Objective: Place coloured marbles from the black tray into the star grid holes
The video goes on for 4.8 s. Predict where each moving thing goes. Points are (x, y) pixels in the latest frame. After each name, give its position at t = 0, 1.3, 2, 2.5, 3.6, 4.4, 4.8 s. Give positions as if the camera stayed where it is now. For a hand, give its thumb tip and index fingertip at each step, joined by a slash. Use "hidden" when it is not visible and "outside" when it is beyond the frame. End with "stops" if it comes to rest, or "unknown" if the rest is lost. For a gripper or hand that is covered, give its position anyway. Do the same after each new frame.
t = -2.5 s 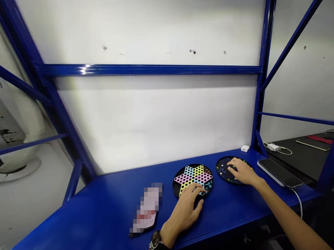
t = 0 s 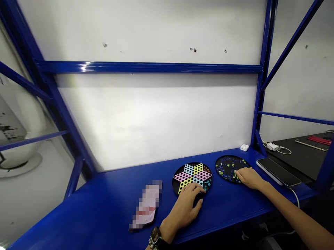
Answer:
handful of white marbles: hidden hidden (233, 164) hidden hidden (193, 194) (193, 194)
left hand: (200, 200)/(206, 194) (198, 196)/(204, 189) (198, 195)/(203, 187) (183, 191)/(186, 184) (186, 195)/(188, 185) (178, 188)/(182, 185) (179, 187)/(182, 184)
right hand: (235, 171)/(240, 179) (232, 167)/(235, 172) (232, 162)/(234, 167) (185, 183)/(185, 187) (177, 199)/(180, 196) (238, 160)/(238, 162) (205, 175)/(204, 175)

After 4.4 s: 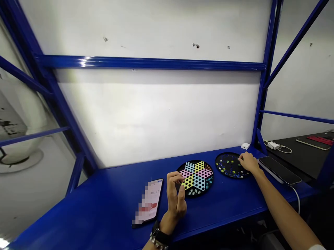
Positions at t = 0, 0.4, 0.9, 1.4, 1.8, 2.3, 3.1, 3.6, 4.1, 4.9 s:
left hand: (180, 185)/(184, 182) (182, 184)/(184, 181) (183, 183)/(186, 181) (183, 184)/(187, 182) (184, 183)/(187, 181) (186, 183)/(189, 180) (187, 184)/(191, 181) stops
right hand: (239, 158)/(239, 160) (207, 173)/(205, 173) (189, 191)/(190, 194) (228, 158)/(227, 155) (241, 157)/(236, 157) (234, 161)/(232, 165) (223, 172)/(224, 172) (222, 170)/(224, 172) (220, 171)/(223, 176) (217, 170)/(219, 168)

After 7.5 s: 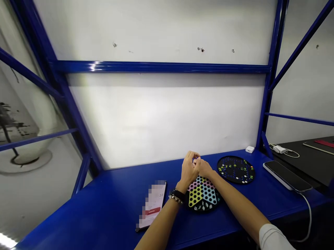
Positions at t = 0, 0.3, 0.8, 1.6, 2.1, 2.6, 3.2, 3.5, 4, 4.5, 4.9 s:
left hand: (198, 158)/(200, 159) (199, 169)/(202, 165) (203, 174)/(204, 169) (202, 173)/(204, 169) (200, 173)/(203, 168) (201, 174)/(203, 169) stops

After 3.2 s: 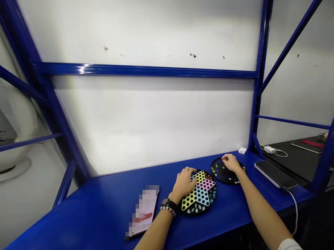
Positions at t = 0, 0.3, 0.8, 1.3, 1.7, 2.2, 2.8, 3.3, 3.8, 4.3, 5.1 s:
handful of yellow marbles: hidden hidden hidden hidden hidden (219, 163) (223, 162) hidden hidden hidden (181, 179)
left hand: (195, 176)/(197, 172) (195, 177)/(197, 172) (195, 177)/(197, 173) (195, 177)/(197, 173) (195, 177)/(197, 173) (195, 176)/(197, 172) (195, 174)/(197, 170) (164, 158)/(167, 155) (164, 159)/(168, 157) (165, 159)/(169, 158) (170, 159)/(173, 159)
right hand: (224, 161)/(221, 161) (217, 164)/(213, 165) (210, 166)/(209, 168) (210, 167)/(211, 171) (208, 166)/(211, 170) (217, 152)/(218, 160) (223, 150)/(223, 157) (183, 154)/(180, 165) (169, 171)/(171, 177) (172, 179)/(177, 182) (205, 156)/(205, 160)

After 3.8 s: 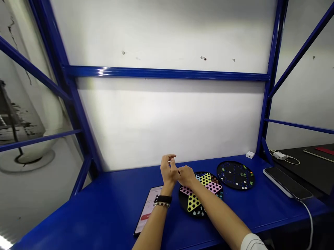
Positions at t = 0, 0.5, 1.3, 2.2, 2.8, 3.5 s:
left hand: (172, 159)/(176, 157) (174, 159)/(177, 158) (178, 159)/(181, 160) (182, 160)/(185, 161) stops
right hand: (176, 171)/(177, 178) (178, 179)/(183, 182) (211, 158)/(212, 162) (214, 163)/(214, 165) (190, 177)/(188, 175) (216, 171)/(215, 173)

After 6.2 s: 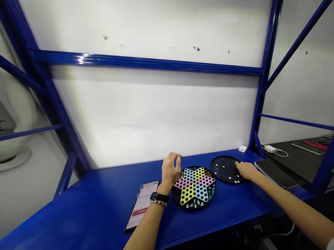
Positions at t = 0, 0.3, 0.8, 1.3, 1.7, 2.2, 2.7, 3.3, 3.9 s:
handful of green marbles: hidden (199, 171) hidden hidden hidden (178, 195) (178, 195) (178, 195) hidden
orange marble: hidden (244, 167) (244, 167) (244, 167) (244, 167) (243, 166) (243, 166) (223, 166) hidden
left hand: (179, 157)/(183, 158) (177, 157)/(181, 158) (177, 156)/(181, 158) (169, 155)/(174, 157) (169, 155)/(174, 157) (172, 155)/(176, 157) (182, 159)/(185, 160) (182, 158)/(186, 160) (174, 156)/(181, 158)

